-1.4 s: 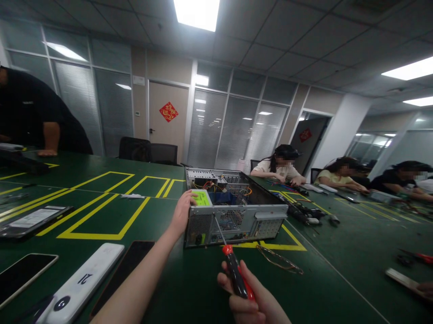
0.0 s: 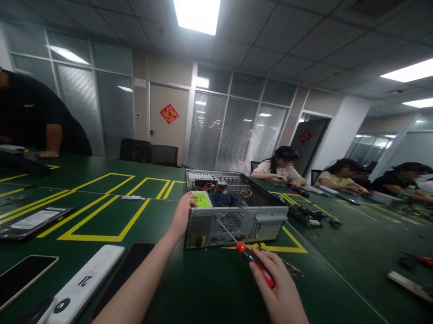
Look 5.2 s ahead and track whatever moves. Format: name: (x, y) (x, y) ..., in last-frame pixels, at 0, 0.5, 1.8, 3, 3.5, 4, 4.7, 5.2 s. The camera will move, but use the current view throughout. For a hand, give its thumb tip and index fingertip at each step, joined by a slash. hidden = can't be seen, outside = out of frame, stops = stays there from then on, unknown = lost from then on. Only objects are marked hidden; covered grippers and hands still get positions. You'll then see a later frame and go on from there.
red and black screwdriver: (247, 253) (240, 256) (234, 263) (236, 264) (236, 264) (237, 259) (233, 265) (231, 284)
right hand: (249, 261)/(247, 250) (246, 270)/(249, 253) (238, 265)/(229, 272) (241, 258)/(226, 262) (239, 258)/(228, 263) (239, 255)/(231, 262) (234, 257)/(226, 267) (232, 272)/(227, 286)

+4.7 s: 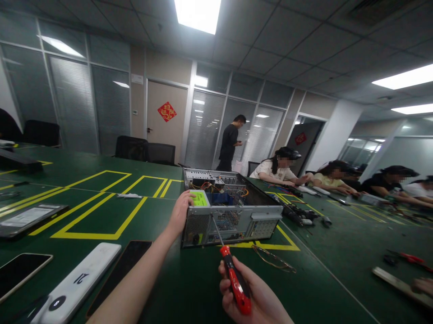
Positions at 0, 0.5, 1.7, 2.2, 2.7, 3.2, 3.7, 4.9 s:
red and black screwdriver: (229, 263) (227, 281) (218, 287) (219, 288) (217, 285) (216, 289) (221, 287) (226, 285)
right hand: (231, 255)/(222, 264) (228, 269)/(223, 283) (227, 305)/(212, 284) (221, 291)/(211, 295) (226, 299)/(213, 296) (228, 299)/(213, 287) (222, 311)/(219, 281) (227, 281)/(224, 294)

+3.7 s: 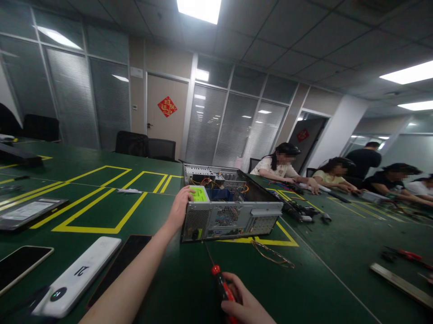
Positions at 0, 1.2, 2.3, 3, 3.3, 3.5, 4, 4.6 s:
right hand: (221, 303)/(218, 275) (225, 275)/(222, 287) (225, 278)/(224, 298) (229, 276)/(218, 289) (224, 278)/(222, 298) (227, 276)/(217, 289) (227, 276)/(219, 289) (226, 278)/(214, 286)

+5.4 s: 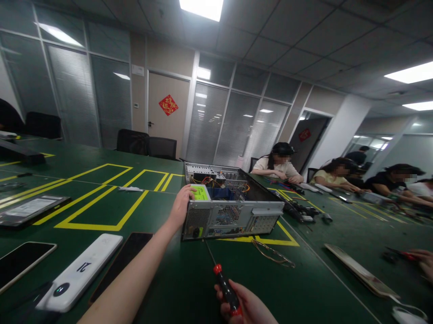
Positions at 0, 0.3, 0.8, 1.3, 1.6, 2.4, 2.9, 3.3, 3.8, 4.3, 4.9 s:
red and black screwdriver: (222, 279) (222, 278) (224, 275) (234, 255) (234, 254) (223, 252) (229, 253) (220, 254) (240, 247) (240, 247) (220, 247)
right hand: (227, 277)/(217, 286) (227, 275)/(217, 284) (229, 272)/(220, 282) (239, 253)/(229, 260) (239, 252)/(231, 260) (240, 287)/(221, 248) (232, 256)/(223, 259) (232, 280)/(218, 250) (244, 258)/(239, 240) (246, 261)/(239, 247) (228, 265)/(217, 249)

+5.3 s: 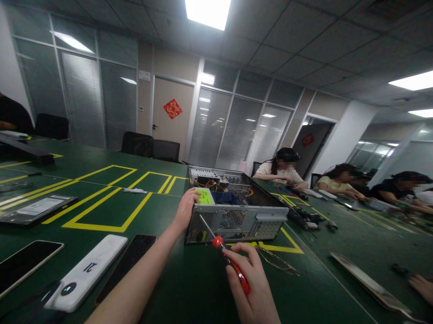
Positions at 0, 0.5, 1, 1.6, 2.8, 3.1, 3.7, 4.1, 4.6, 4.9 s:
right hand: (230, 265)/(220, 250) (225, 263)/(226, 238) (223, 270)/(224, 246) (233, 261)/(241, 231) (224, 265)/(225, 240) (227, 265)/(227, 244) (227, 268)/(226, 246) (226, 270)/(222, 247) (226, 271)/(223, 247) (227, 270)/(218, 255)

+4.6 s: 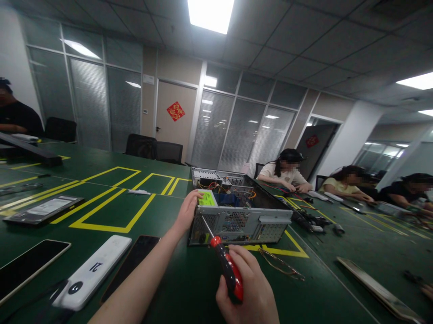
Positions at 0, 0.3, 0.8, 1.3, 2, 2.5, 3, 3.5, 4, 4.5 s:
red and black screwdriver: (221, 252) (220, 253) (246, 254) (245, 252) (248, 254) (232, 265) (235, 265) (233, 267) (220, 267) (219, 263)
right hand: (229, 274)/(226, 250) (230, 273)/(221, 258) (252, 275)/(249, 261) (251, 271)/(249, 258) (260, 255)/(255, 252) (237, 265)/(223, 272) (238, 263)/(228, 272) (236, 266)/(225, 278) (223, 263)/(213, 279) (219, 264)/(218, 280)

